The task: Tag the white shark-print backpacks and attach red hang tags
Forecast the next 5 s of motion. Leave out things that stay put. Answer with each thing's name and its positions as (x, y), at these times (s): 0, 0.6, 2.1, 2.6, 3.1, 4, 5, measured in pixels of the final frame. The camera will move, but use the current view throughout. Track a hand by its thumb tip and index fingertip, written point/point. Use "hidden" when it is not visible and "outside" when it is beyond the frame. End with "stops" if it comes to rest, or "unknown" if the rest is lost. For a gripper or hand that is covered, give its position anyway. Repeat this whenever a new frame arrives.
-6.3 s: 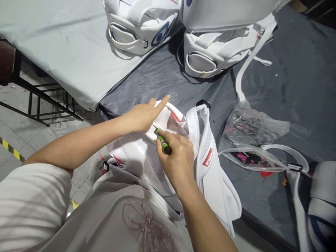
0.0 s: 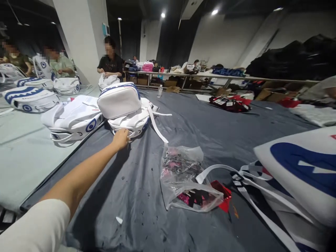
white shark-print backpack: (131, 122) (128, 122) hidden hidden (119, 239) outside (106, 236)
green pen-shaped tool: hidden hidden hidden hidden hidden outside (188, 224)

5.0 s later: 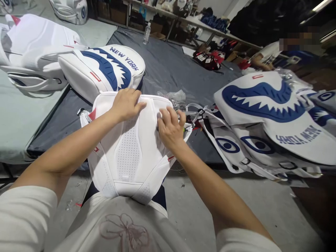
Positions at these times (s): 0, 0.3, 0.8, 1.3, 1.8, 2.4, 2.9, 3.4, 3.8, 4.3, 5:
white shark-print backpack: (131, 143) (126, 149) (119, 140) (116, 139) (116, 138) (116, 140) (116, 139) (116, 141) (118, 147) (131, 180) (135, 172)
green pen-shaped tool: (184, 125) (181, 131) (175, 143) (168, 145) (165, 145) (164, 142) (163, 140) (161, 138) (164, 142) (173, 181) (157, 170)
left hand: (145, 103)/(139, 99) (133, 107)/(125, 98) (144, 126)/(144, 118) (145, 139)/(142, 130) (144, 140)/(141, 140) (144, 139)/(140, 138) (145, 140)/(140, 138) (143, 140)/(140, 139) (137, 131)/(134, 124) (145, 165)/(132, 156) (135, 141)/(152, 113)
right hand: (160, 119)/(155, 120) (147, 93)/(143, 98) (175, 144)/(171, 133) (159, 140)/(160, 134) (154, 138)/(154, 141) (152, 136)/(152, 139) (152, 134)/(152, 139) (152, 133)/(152, 138) (152, 140)/(152, 137) (158, 165)/(155, 163) (147, 163)/(143, 156)

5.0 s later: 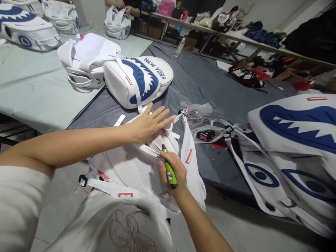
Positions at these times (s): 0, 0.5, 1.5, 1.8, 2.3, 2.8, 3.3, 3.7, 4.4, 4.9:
white shark-print backpack: (147, 168) (146, 166) (145, 163) (144, 164) stops
green pen-shaped tool: (170, 170) (169, 139) (163, 146) (164, 145) (163, 146) (163, 147) (163, 145) (162, 145) (158, 145) (135, 148)
left hand: (152, 140)/(175, 117) (154, 133)/(167, 114) (151, 133)/(161, 114) (152, 130)/(161, 114) (152, 130)/(161, 114) (152, 129)/(161, 115) (152, 129)/(161, 115) (152, 129)/(161, 115) (149, 128)/(161, 115) (117, 135)/(132, 111)
right hand: (160, 161)/(159, 153) (158, 139)/(169, 126) (162, 146)/(154, 143) (162, 145)/(152, 143) (161, 147)/(153, 144) (160, 147)/(154, 142) (157, 144)/(155, 140) (157, 144)/(155, 140) (155, 144)/(153, 140) (131, 147)/(128, 141)

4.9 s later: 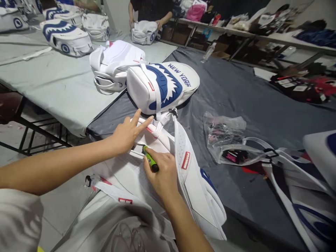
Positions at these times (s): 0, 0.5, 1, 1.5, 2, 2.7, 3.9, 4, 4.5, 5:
white shark-print backpack: (155, 175) (154, 174) (151, 170) (149, 169) (149, 170) (150, 169) (148, 169) (150, 169) (139, 167) (145, 166)
green pen-shaped tool: (150, 159) (149, 156) (142, 148) (145, 149) (145, 147) (145, 147) (143, 147) (143, 146) (242, 170) hidden
left hand: (132, 141)/(151, 118) (127, 137)/(148, 117) (131, 136)/(150, 116) (133, 134)/(150, 116) (133, 133)/(147, 115) (133, 133)/(148, 114) (132, 132)/(147, 115) (132, 132)/(147, 114) (135, 129)/(143, 113) (136, 130)/(144, 114)
right hand: (146, 157)/(144, 150) (145, 154)/(144, 147) (138, 147)/(137, 141) (139, 149)/(137, 142) (140, 145)/(140, 142) (141, 148)/(136, 141) (140, 147)/(136, 140) (139, 147)/(135, 140) (229, 156)/(232, 147) (228, 157)/(237, 151)

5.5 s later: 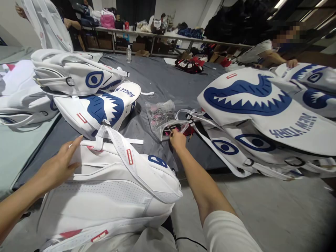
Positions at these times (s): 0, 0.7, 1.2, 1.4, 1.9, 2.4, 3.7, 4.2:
white shark-print backpack: (110, 188) (92, 209) (92, 209) (107, 195) (114, 192) (108, 199) (108, 192) (152, 189)
green pen-shaped tool: hidden (159, 169) (179, 176) (267, 135) (207, 144) (135, 162) (155, 158) (258, 192)
black and pink tag: hidden (122, 183) (154, 163) (242, 123) (186, 138) (96, 176) hidden hidden
left hand: (79, 157)/(82, 137) (122, 184)/(124, 189) (129, 185)/(133, 172) (101, 177)/(106, 163) (101, 176)/(101, 170) (87, 188)/(80, 182) (74, 174)/(65, 164) (99, 159)/(90, 139)
right hand: (174, 132)/(173, 132) (139, 186)/(127, 183) (163, 165)/(161, 168) (248, 126)/(247, 126) (195, 140)/(193, 139) (105, 174)/(101, 175) (148, 167)/(146, 149) (217, 189)/(207, 175)

